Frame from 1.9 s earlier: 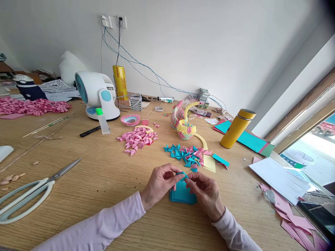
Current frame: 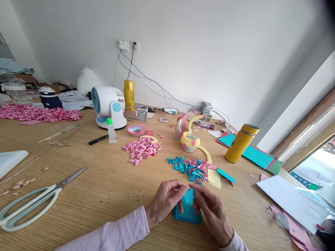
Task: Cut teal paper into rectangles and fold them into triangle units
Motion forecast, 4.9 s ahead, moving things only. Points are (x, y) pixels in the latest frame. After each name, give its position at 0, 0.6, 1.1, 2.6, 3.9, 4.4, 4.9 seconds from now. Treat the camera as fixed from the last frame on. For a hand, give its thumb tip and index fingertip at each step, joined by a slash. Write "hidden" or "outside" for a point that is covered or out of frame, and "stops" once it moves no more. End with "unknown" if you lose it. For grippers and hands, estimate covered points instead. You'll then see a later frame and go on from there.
small teal paper piece: (189, 195) (190, 197) (193, 197) (185, 185) (190, 184) (192, 184) (195, 190)
left hand: (189, 187)/(189, 196) (189, 189)/(193, 195) (192, 194)/(189, 196) (189, 187)/(186, 198) (191, 192)/(190, 196) (191, 191)/(191, 194) (194, 195)/(193, 198)
right hand: (195, 193)/(188, 186) (197, 190)/(189, 184) (195, 193)/(187, 187) (194, 196)/(192, 196) (192, 193)/(194, 199) (191, 195)/(194, 198) (195, 192)/(195, 187)

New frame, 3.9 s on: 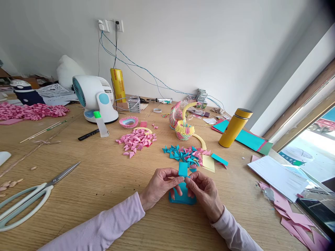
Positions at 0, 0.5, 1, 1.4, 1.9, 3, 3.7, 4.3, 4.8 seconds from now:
small teal paper piece: (183, 171) (186, 171) (188, 176) (188, 177) (185, 181) (185, 180) (186, 185) (186, 179) (186, 179)
right hand: (186, 179)/(188, 184) (184, 181)/(188, 183) (189, 177)/(189, 173) (188, 179)/(188, 173) (189, 182)/(188, 183) (189, 178)/(187, 178) (189, 183)/(185, 184) (184, 184)/(185, 189) (186, 182)/(188, 189)

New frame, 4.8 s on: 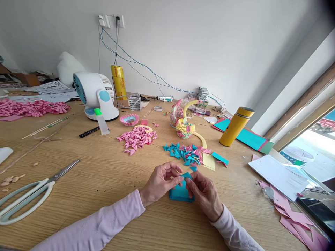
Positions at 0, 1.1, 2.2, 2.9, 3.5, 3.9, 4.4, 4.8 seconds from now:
small teal paper piece: (186, 176) (182, 174) (185, 177) (183, 174) (184, 176) (186, 181) stops
left hand: (185, 180)/(182, 174) (181, 168)/(179, 173) (184, 175)/(181, 176) (184, 174)/(182, 172) (185, 176)/(184, 178) (186, 180)/(186, 183) stops
right hand: (186, 180)/(188, 186) (188, 179)/(187, 180) (187, 183)/(184, 177) (186, 181)/(187, 168) (186, 180)/(183, 175) (190, 175)/(185, 181) (186, 178)/(186, 182) (186, 179)/(187, 183)

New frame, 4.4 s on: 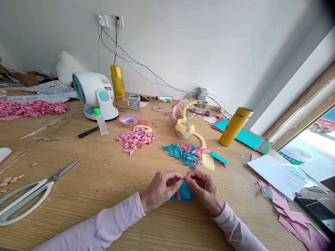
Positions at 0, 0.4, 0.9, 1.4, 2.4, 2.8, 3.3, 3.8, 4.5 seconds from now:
small teal paper piece: (184, 183) (184, 183) (184, 182) (183, 182) (183, 182) (180, 175) (181, 179) (180, 179) (182, 177)
left hand: (185, 182)/(186, 184) (185, 182)/(185, 184) (184, 178)/(184, 183) (183, 179)/(184, 183) (185, 177)/(183, 180) (184, 175)/(181, 176) (184, 178)/(183, 180) (184, 175)/(182, 178) (180, 169)/(181, 174)
right hand: (186, 178)/(186, 182) (186, 179)/(186, 183) (186, 178)/(185, 182) (186, 178)/(185, 182) (187, 179)/(182, 179) (187, 180)/(180, 178) (185, 177)/(182, 177) (186, 178)/(180, 176) (190, 176)/(184, 174)

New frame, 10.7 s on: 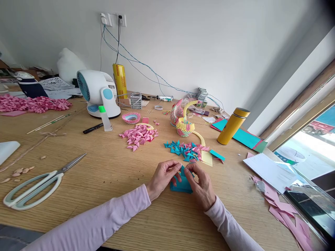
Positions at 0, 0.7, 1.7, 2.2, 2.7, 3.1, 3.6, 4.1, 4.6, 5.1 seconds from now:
small teal paper piece: (183, 170) (183, 172) (184, 167) (182, 172) (185, 170) (184, 172) (181, 169) (182, 167) stops
right hand: (186, 169)/(186, 175) (186, 171)/(187, 177) (185, 170)/(186, 168) (186, 171)/(185, 174) (186, 169)/(185, 170) (185, 170)/(185, 174) (190, 170)/(187, 163) (189, 169)/(187, 173) (184, 170)/(183, 176) (186, 173)/(182, 172)

